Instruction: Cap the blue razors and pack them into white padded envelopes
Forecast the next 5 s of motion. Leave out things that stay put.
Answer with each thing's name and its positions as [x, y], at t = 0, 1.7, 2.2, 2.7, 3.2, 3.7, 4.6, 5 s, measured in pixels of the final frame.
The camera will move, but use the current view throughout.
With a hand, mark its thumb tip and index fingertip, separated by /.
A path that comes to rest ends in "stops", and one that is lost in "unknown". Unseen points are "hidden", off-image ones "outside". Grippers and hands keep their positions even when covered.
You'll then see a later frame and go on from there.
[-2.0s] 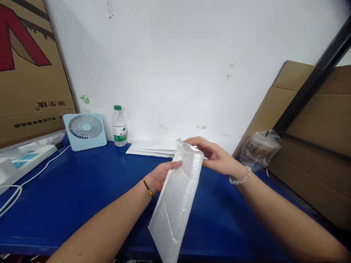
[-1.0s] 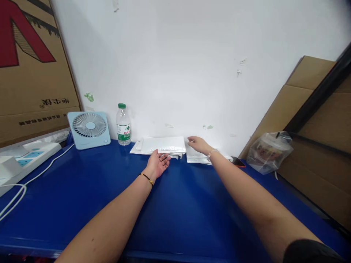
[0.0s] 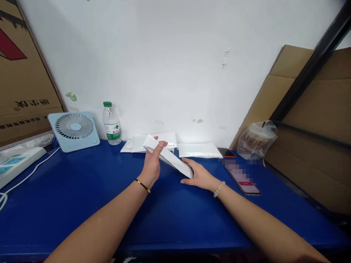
white padded envelope with open flap: [169, 156] [96, 127] [118, 168] [121, 167] stops
left hand: [162, 143]/[157, 138] [135, 136]/[122, 108] [166, 169]/[166, 157] [172, 166]/[170, 168] [175, 166]/[174, 164] [177, 171]/[174, 174] [178, 167]/[174, 172] [171, 165]/[170, 167]
right hand: [183, 183]/[182, 158] [181, 178]/[176, 166] [189, 170]/[184, 166] [191, 166]/[187, 162] [193, 163]/[192, 164] [191, 172]/[193, 171] [192, 170]/[192, 170] [196, 166]/[196, 167]

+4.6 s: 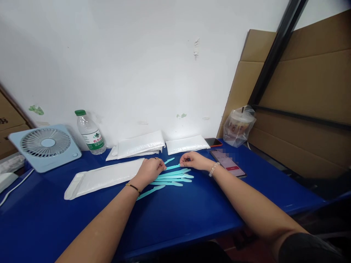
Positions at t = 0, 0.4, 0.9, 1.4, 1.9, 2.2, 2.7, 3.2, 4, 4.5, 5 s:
left hand: [166, 166]/[163, 171] [159, 165]/[159, 167] [165, 168]/[166, 166] [170, 173]/[167, 175] [166, 166]/[165, 171] [163, 165]/[162, 168] [168, 169]/[167, 169] [164, 167]/[164, 165] [164, 169]/[161, 171] [166, 172]/[164, 175] [172, 178]/[168, 178]
right hand: [180, 166]/[181, 166] [184, 161]/[185, 162] [187, 166]/[186, 164] [187, 172]/[187, 170] [185, 168]/[187, 168] [187, 164]/[187, 162] [185, 169]/[183, 170] [187, 166]/[187, 164] [187, 166]/[187, 165] [182, 173]/[184, 172] [186, 183]/[188, 180]

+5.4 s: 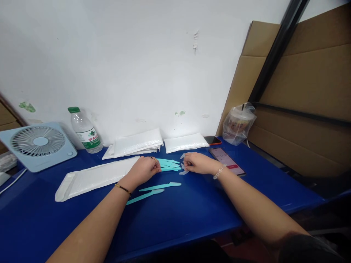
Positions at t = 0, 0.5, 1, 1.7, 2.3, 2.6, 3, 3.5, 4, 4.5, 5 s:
blue razor: [145, 196] [145, 196] [142, 197] [166, 174] [163, 167] [162, 168] [163, 171] [162, 189] stops
blue razor: [161, 186] [168, 178] hidden hidden hidden hidden hidden hidden hidden hidden hidden
blue razor: hidden hidden hidden hidden [166, 176] [166, 176] [166, 176] [164, 175] [167, 176] [161, 183] [161, 183]
clear razor cap: hidden hidden hidden [173, 173] [177, 161] [175, 163] [170, 168] [175, 186] stops
clear razor cap: hidden hidden hidden hidden hidden hidden hidden [181, 172] [176, 176] [174, 181] [174, 181]
left hand: [161, 169]/[157, 174] [167, 182]/[162, 181] [157, 189]/[153, 182] [171, 175]/[167, 178] [167, 168]/[163, 174] [166, 169]/[161, 175] [170, 171]/[164, 177] [167, 180]/[166, 175] [163, 177]/[162, 178] [163, 174]/[162, 172] [163, 177]/[161, 179]
right hand: [187, 169]/[188, 169] [176, 181]/[178, 180] [185, 163]/[185, 162] [172, 175]/[173, 176] [177, 161]/[176, 161] [176, 162]/[176, 164] [173, 167]/[173, 169] [184, 173]/[186, 170] [180, 179]/[183, 177] [186, 166]/[186, 168] [190, 175]/[191, 174]

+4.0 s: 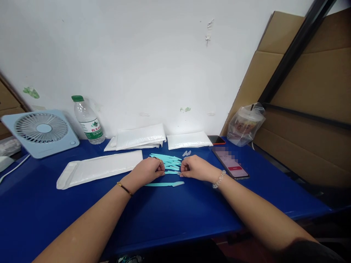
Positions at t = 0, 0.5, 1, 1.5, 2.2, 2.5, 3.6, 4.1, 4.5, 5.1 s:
blue razor: [169, 172] [164, 181] stops
blue razor: hidden hidden hidden hidden [168, 165] [168, 166] [169, 173] stops
clear razor cap: [179, 173] [180, 183] stops
clear razor cap: hidden [194, 170] [189, 171] [182, 171] [183, 178] stops
clear razor cap: hidden hidden hidden hidden [185, 163] [185, 163] [184, 172] stops
left hand: [164, 173]/[162, 173] [164, 170]/[163, 168] [164, 173]/[162, 174] [167, 172]/[165, 173] [162, 165]/[160, 167] [162, 165]/[159, 170] [160, 161]/[159, 160] [158, 162]/[156, 165] [159, 162]/[157, 164] [164, 164]/[163, 164]
right hand: [181, 176]/[184, 175] [188, 163]/[188, 166] [192, 173]/[193, 172] [184, 176]/[184, 173] [188, 163]/[189, 163] [187, 165]/[189, 165] [193, 156]/[192, 157] [189, 161]/[190, 162] [185, 162]/[186, 163] [185, 164]/[185, 161]

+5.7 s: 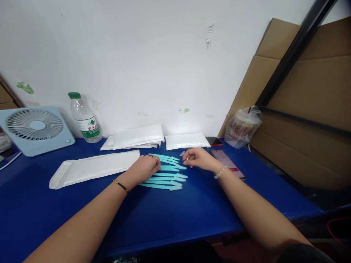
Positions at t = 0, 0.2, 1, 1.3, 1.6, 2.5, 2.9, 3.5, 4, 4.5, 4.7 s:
blue razor: [169, 167] [167, 164] [165, 150] [167, 151] [167, 150] [168, 170] hidden hidden hidden hidden hidden
blue razor: hidden hidden hidden hidden hidden hidden hidden [171, 169] [171, 171] [169, 161] [170, 161]
clear razor cap: [185, 162] [182, 162] [183, 148] [182, 148] [182, 147] [178, 170] hidden hidden hidden hidden hidden
left hand: [161, 167]/[158, 170] [160, 164]/[156, 167] [159, 153]/[156, 155] [160, 154]/[158, 155] [160, 153]/[158, 155] [165, 168]/[161, 170] [172, 183]/[171, 180] [164, 170]/[160, 171] [163, 169]/[159, 173] [162, 165]/[159, 166] [163, 165]/[159, 167]
right hand: [184, 164]/[183, 162] [184, 160]/[182, 158] [185, 149]/[185, 149] [182, 152]/[183, 153] [184, 150]/[184, 151] [177, 170]/[178, 168] [174, 164]/[169, 161] [189, 155]/[187, 155] [189, 161]/[187, 160] [185, 157]/[185, 155] [184, 157]/[182, 154]

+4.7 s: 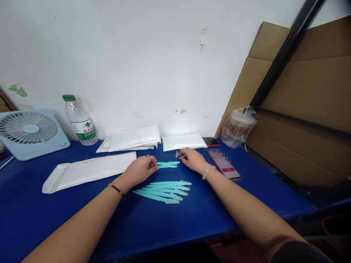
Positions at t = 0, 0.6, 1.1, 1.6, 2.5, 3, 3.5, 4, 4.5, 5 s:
blue razor: [166, 163] [166, 163] [166, 163] [166, 163] [162, 158] [162, 156] [162, 156] [168, 167] [164, 175] [164, 175]
clear razor cap: [178, 154] [179, 154] [179, 155] [177, 153] [181, 151] [180, 152] [179, 153] [180, 164] [179, 175] [179, 175]
left hand: [159, 167]/[155, 168] [159, 167]/[155, 169] [159, 167]/[155, 168] [159, 167]/[155, 169] [153, 159]/[153, 161] [153, 158]/[152, 159] [155, 158]/[153, 160] [161, 168]/[159, 171] [154, 167]/[154, 168] [154, 165]/[152, 167]
right hand: [180, 158]/[179, 156] [182, 159]/[179, 157] [180, 155]/[177, 154] [177, 154]/[180, 154] [180, 149]/[181, 147] [179, 154]/[177, 152] [178, 155]/[176, 151] [178, 156]/[175, 153] [186, 155]/[186, 155] [184, 155]/[184, 153]

